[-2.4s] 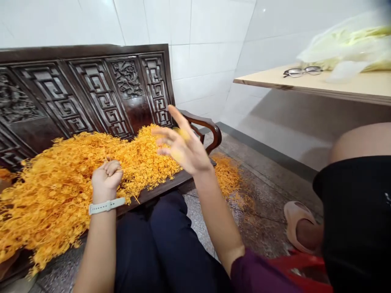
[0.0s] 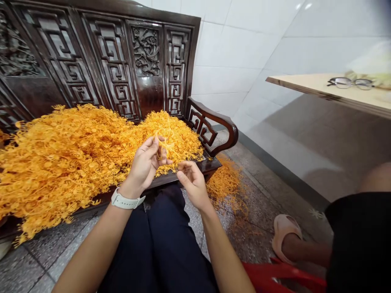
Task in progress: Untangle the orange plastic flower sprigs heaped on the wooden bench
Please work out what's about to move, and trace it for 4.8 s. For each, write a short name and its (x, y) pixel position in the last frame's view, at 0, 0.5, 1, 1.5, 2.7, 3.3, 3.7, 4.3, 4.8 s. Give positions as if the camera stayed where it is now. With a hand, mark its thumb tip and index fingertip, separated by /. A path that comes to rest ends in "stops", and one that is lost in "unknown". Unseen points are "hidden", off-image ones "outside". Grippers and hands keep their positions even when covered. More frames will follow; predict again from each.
orange plastic flower sprig: (162, 149) (182, 162) (241, 179) hidden hidden hidden hidden hidden hidden
orange plastic flower sprig: hidden hidden hidden hidden (135, 162) (154, 159) (156, 159) (152, 167) (157, 173)
left hand: (161, 141)/(163, 140) (162, 154)/(161, 147) unknown
right hand: (177, 173)/(177, 167) (201, 189)/(196, 194) (259, 172)/(249, 173) (195, 221)/(196, 221) (133, 167)/(139, 172) (163, 149)/(172, 157) (164, 152)/(168, 158) (162, 169)/(160, 166) (156, 160)/(161, 161)

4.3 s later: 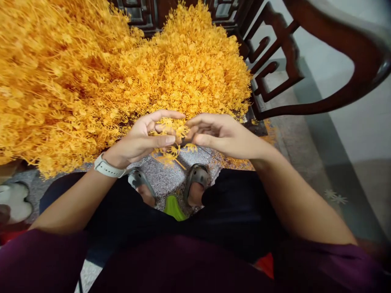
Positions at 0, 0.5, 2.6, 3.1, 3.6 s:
orange plastic flower sprig: (172, 137) (181, 148) hidden hidden hidden
left hand: (178, 140)/(181, 119) (172, 125)/(188, 132) unknown
right hand: (192, 149)/(186, 136) (184, 130)/(189, 127) (191, 116)/(185, 121) (201, 109)/(204, 118) (254, 141)/(226, 154)

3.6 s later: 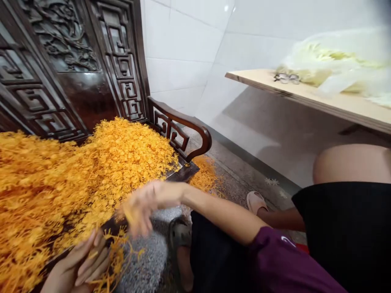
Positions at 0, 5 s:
right hand: (146, 223)/(143, 236) (126, 156)/(118, 179)

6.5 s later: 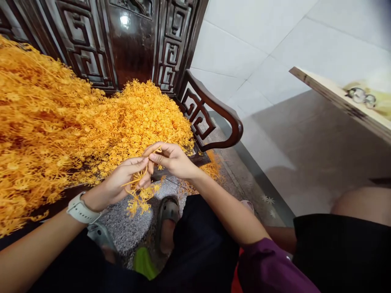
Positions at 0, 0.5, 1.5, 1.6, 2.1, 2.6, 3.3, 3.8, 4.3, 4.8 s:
orange plastic flower sprig: (142, 186) (140, 197) (145, 187) (138, 182) (139, 189) (128, 194) (122, 185) (112, 197) (106, 180) (126, 179)
left hand: (150, 160)/(150, 175) (145, 185)/(133, 207) (133, 171)/(135, 164) (135, 172)/(136, 165) (137, 175)/(141, 178) (125, 172)/(132, 169) (125, 172)/(126, 162) (130, 177)/(122, 171) (113, 167)/(108, 161) (130, 180)/(117, 159)
right hand: (149, 157)/(145, 156) (177, 136)/(177, 136) (141, 172)/(144, 162) (135, 190)/(142, 175) (144, 181)/(154, 180) (150, 166)/(145, 167) (130, 188)/(133, 174) (131, 204)/(121, 221) (154, 146)/(147, 159) (127, 191)/(135, 182)

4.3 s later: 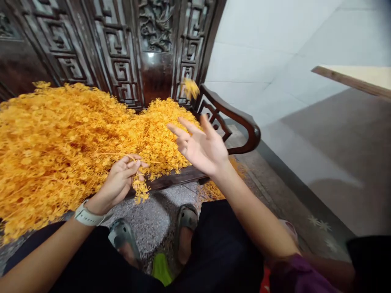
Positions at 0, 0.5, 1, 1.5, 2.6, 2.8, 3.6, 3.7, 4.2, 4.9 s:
orange plastic flower sprig: (137, 175) (151, 175) (142, 199) (131, 167) (139, 187) (136, 188) (122, 186) (124, 176) (136, 171) (103, 182)
left hand: (142, 165)/(139, 161) (154, 175)/(145, 160) (154, 173)/(143, 164) (137, 155)/(129, 142) (141, 169)/(129, 152) (135, 171)/(124, 153) (126, 163)/(105, 158) (126, 160)/(106, 155) (126, 159)/(112, 155) (93, 173)/(74, 164)
right hand: (171, 147)/(167, 158) (152, 183)/(157, 179) (150, 201)/(154, 203) (174, 238)/(171, 230) (141, 199)/(155, 212) (133, 205)/(150, 216) (122, 215)/(142, 215) (131, 203)/(142, 208) (150, 163)/(151, 170) (184, 209)/(181, 201)

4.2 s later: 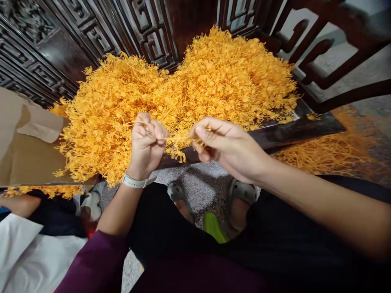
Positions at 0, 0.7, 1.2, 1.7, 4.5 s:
orange plastic flower sprig: (174, 141) (143, 154) (159, 146) (198, 123) (166, 145)
left hand: (161, 128)/(144, 124) (130, 146)/(115, 139) (150, 131)/(139, 125) (172, 95)/(168, 94) (140, 111)/(143, 117)
right hand: (191, 127)/(194, 138) (262, 203)/(251, 186) (208, 108)/(209, 114) (196, 114)/(203, 120) (168, 180)/(178, 175)

